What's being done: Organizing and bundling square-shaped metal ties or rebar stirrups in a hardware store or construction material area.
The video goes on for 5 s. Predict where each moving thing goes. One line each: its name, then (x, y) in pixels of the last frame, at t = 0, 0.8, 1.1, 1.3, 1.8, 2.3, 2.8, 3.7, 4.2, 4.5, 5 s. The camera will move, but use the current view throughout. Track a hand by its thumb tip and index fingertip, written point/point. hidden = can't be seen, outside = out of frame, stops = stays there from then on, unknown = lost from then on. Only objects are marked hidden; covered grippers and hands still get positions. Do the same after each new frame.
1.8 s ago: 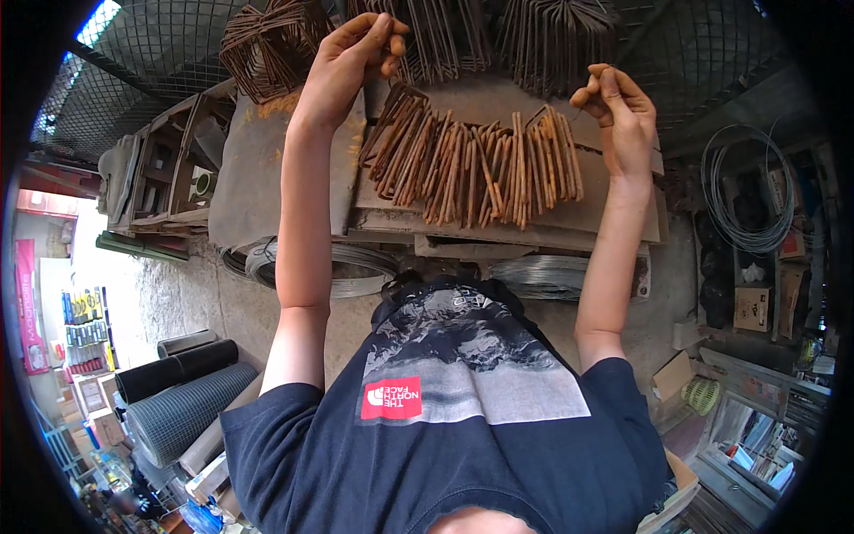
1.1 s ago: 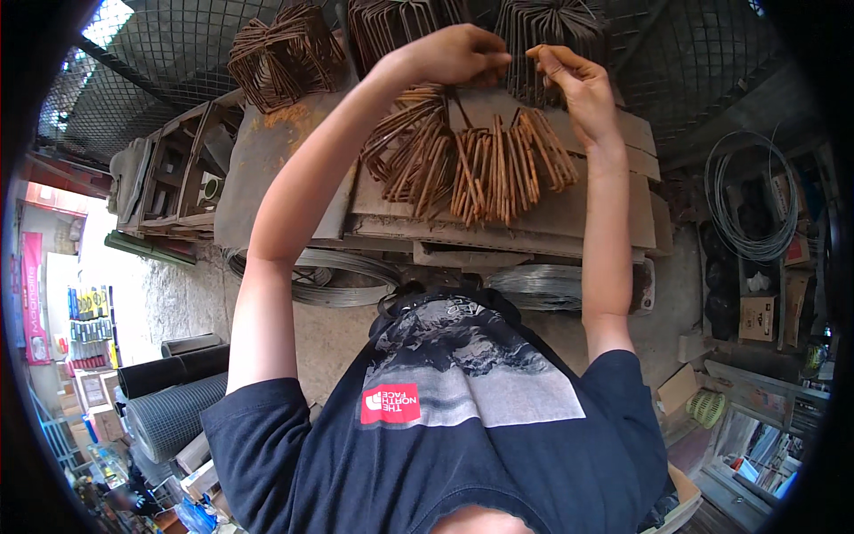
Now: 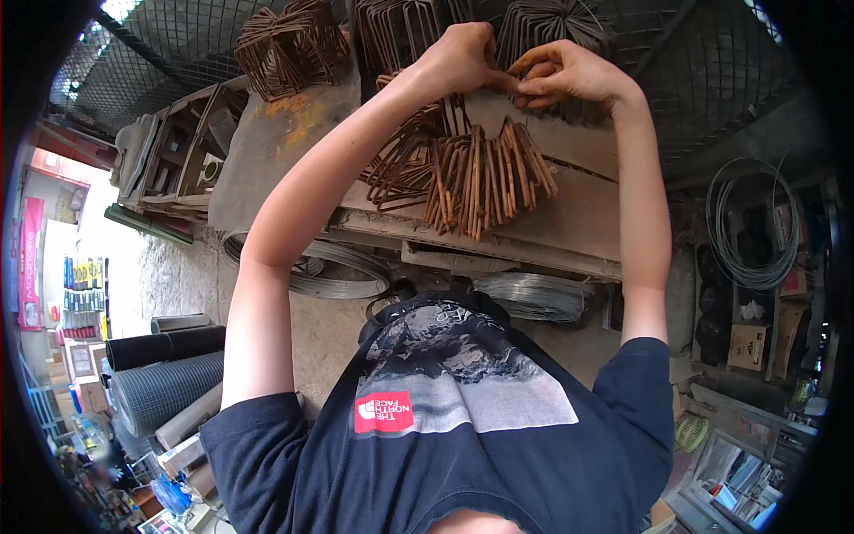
wire-tied bundle of rusty square rebar stirrups: (454, 163) (440, 156) (433, 153) (426, 152) (405, 168) (410, 153) (443, 129) (462, 127) (458, 117) (443, 116) (423, 107)
left hand: (516, 86)/(479, 57) (412, 190)/(339, 152) (403, 189)/(346, 156) (376, 195)/(342, 165) (323, 219)/(345, 190) (312, 137)/(352, 127) (426, 31)/(460, 49) (418, 69)/(424, 61) (467, 212)/(444, 194) (468, 189)/(382, 162) (408, 155)/(362, 127)
right hand: (520, 80)/(511, 69) (526, 83)/(514, 71) (530, 112)/(526, 82) (507, 115)/(522, 88) (443, 110)/(494, 118) (463, 89)/(503, 122) (519, 91)/(532, 137) (561, 95)/(563, 133) (552, 83)/(551, 120) (522, 46)/(529, 95) (477, 28)/(484, 74)

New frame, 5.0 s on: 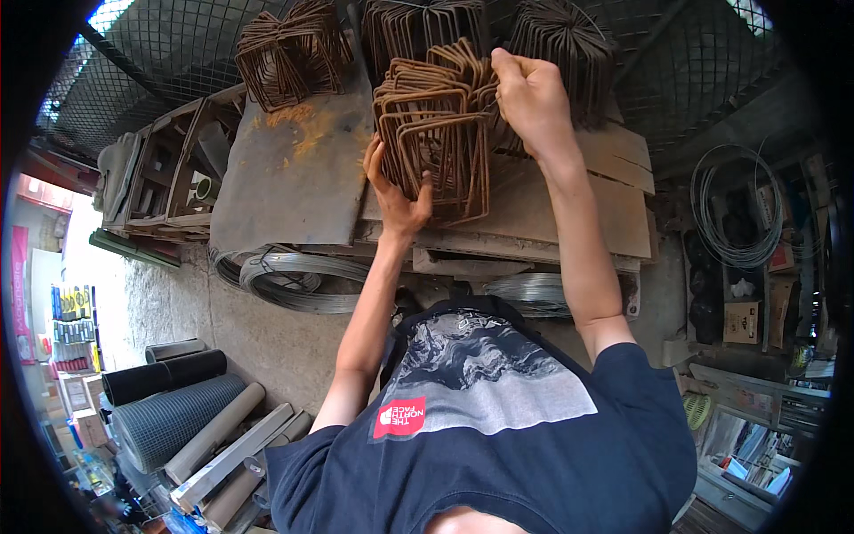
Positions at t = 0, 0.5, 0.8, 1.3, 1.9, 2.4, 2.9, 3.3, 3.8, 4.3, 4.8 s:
wire-tied bundle of rusty square rebar stirrups: (440, 127) (463, 115) (470, 120) (488, 122) (479, 117) (473, 117) (484, 117) (483, 111) stops
left hand: (419, 172)/(375, 145) (435, 146)/(399, 128) (430, 151)/(397, 127) (500, 199)/(476, 178) (483, 156)/(456, 125) (458, 139)/(453, 135) (482, 127)/(471, 120) (479, 121)/(472, 111) (456, 96)/(454, 107) (439, 56)/(429, 64) (430, 65)/(404, 84)
right hand: (498, 52)/(504, 97) (538, 54)/(536, 101) (545, 97)/(546, 144) (551, 133)/(544, 173) (520, 142)/(502, 171) (489, 152)/(480, 180) (508, 157)/(485, 171) (526, 136)/(540, 149) (535, 123)/(537, 144) (546, 72)/(565, 93) (536, 78)/(569, 96)

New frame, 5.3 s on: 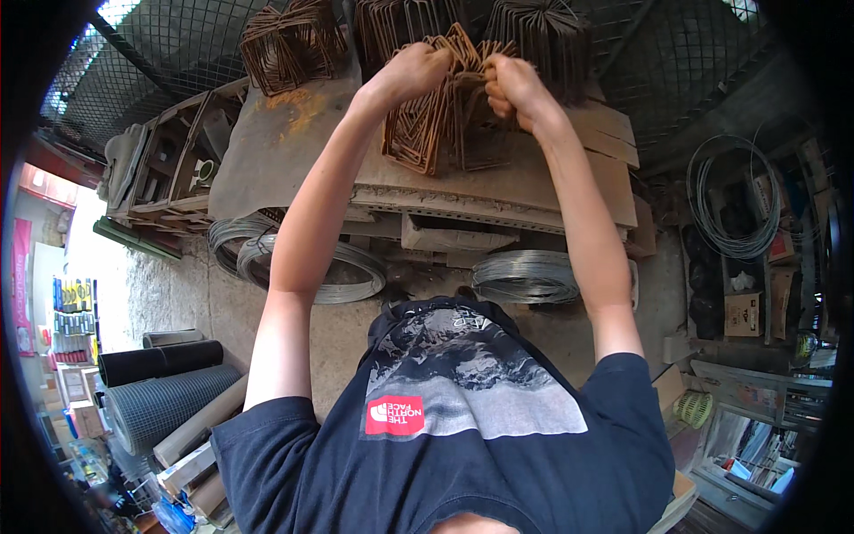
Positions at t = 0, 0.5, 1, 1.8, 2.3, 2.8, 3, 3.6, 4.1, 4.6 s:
wire-tied bundle of rusty square rebar stirrups: (450, 96) (463, 90) (467, 92) (469, 93) (468, 94) (464, 96) (469, 97) (470, 93) (448, 84) (465, 93)
left hand: (444, 57)/(442, 66) (455, 103)/(433, 122) (472, 114)/(445, 123) (475, 119)/(457, 109) (479, 121)/(460, 98) (465, 117)/(460, 99) (460, 113)/(453, 97) (463, 113)/(453, 93) (441, 88)/(426, 83) (449, 92)/(435, 86)
right hand: (489, 63)/(505, 82) (486, 95)/(480, 118) (481, 115)/(474, 135) (463, 104)/(458, 131) (447, 119)/(448, 132) (494, 119)/(504, 104) (479, 120)/(501, 103) (488, 104)/(504, 97) (469, 67)/(481, 61) (491, 115)/(543, 118)

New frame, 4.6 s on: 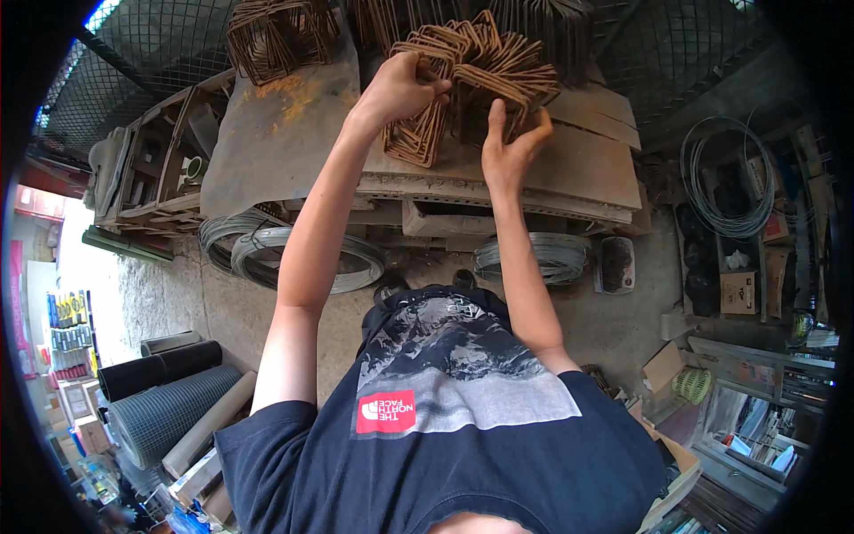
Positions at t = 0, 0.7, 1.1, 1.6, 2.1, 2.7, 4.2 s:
wire-tied bundle of rusty square rebar stirrups: (464, 83) (473, 80) (462, 82) (454, 81) (449, 79) (454, 92) (451, 97)
left hand: (448, 83)/(431, 76) (462, 92)/(465, 90) (453, 41)/(452, 54) (441, 17)/(430, 36) outside/(412, 15) (477, 48)/(445, 47) (456, 62)/(434, 51)
right hand: (493, 106)/(545, 108) (462, 88)/(451, 91) (465, 60)/(449, 67) (500, 46)/(526, 70) outside/(532, 10) (505, 14)/(530, 24) (455, 62)/(482, 98)

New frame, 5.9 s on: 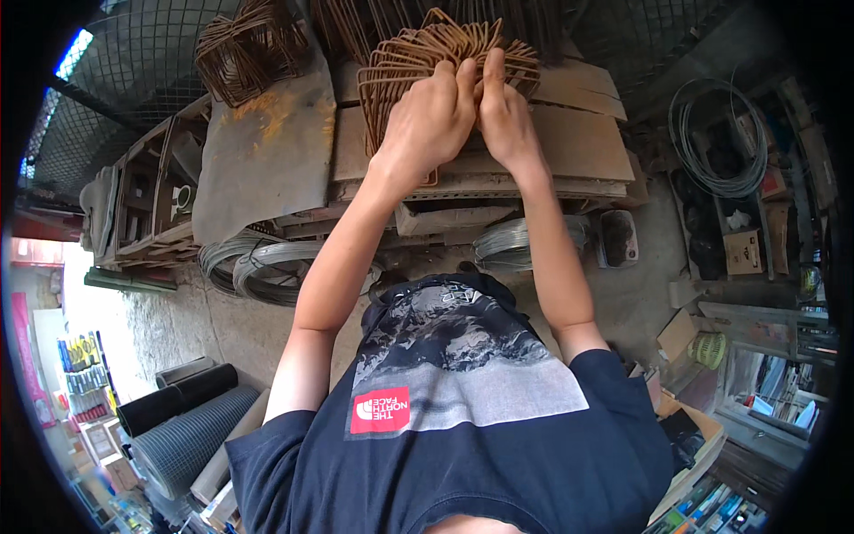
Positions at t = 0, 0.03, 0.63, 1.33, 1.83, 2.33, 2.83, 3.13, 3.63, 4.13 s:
wire-tied bundle of rusty square rebar stirrups: (447, 77) (447, 78) (445, 78) (451, 86) (437, 80) (445, 86) (454, 86) (435, 89) (420, 91) (430, 80)
left hand: (469, 72)/(454, 80) (471, 74)/(457, 85) (471, 101)/(461, 105) (484, 86)/(455, 92) (477, 32)/(459, 34) (487, 63)/(456, 63) (468, 44)/(443, 58) (413, 7)/(394, 30) (389, 15)/(380, 33) (421, 68)/(432, 93)
right hand: (493, 56)/(473, 110) (493, 57)/(474, 108) (486, 103)/(479, 111) (489, 97)/(481, 98) (482, 56)/(482, 59) (486, 77)/(492, 84) (477, 63)/(502, 89) (490, 30)/(499, 50) (477, 23)/(477, 43) (455, 76)/(438, 92)

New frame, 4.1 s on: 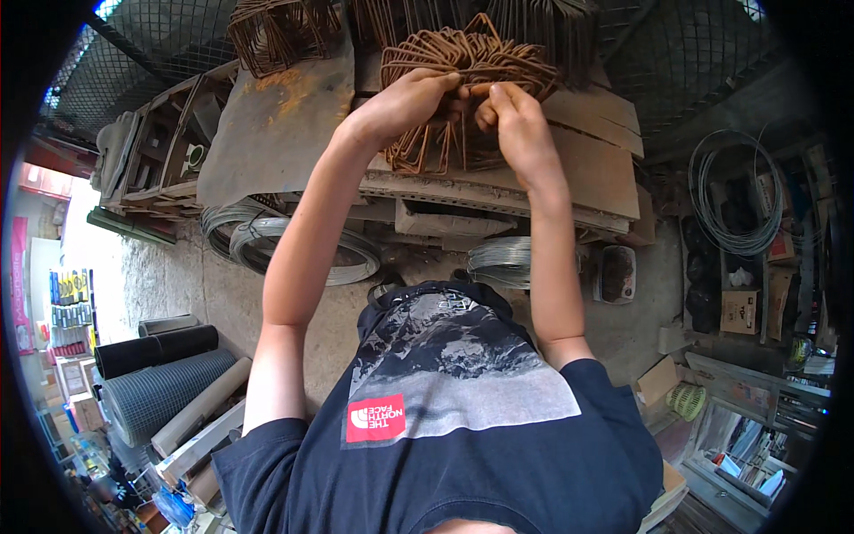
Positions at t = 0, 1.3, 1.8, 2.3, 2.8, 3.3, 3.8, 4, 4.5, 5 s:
wire-tied bundle of rusty square rebar stirrups: (464, 85) (467, 86) (459, 89) (448, 93) (464, 86) (458, 97) stops
left hand: (457, 72)/(464, 99) (449, 107)/(415, 101) (449, 85)/(432, 89) (464, 80)/(436, 91) (455, 114)/(437, 114) (503, 192)/(482, 138) (506, 219)/(488, 130) (493, 200)/(489, 136) (484, 194)/(485, 132) (482, 196)/(482, 130)
right hand: (490, 86)/(470, 98) (468, 156)/(472, 150) (518, 71)/(546, 48) (467, 91)/(477, 52) (480, 129)/(499, 121) (509, 138)/(515, 134) (512, 158)/(514, 144) (490, 159)/(503, 142) (459, 161)/(493, 138) (461, 187)/(495, 131)

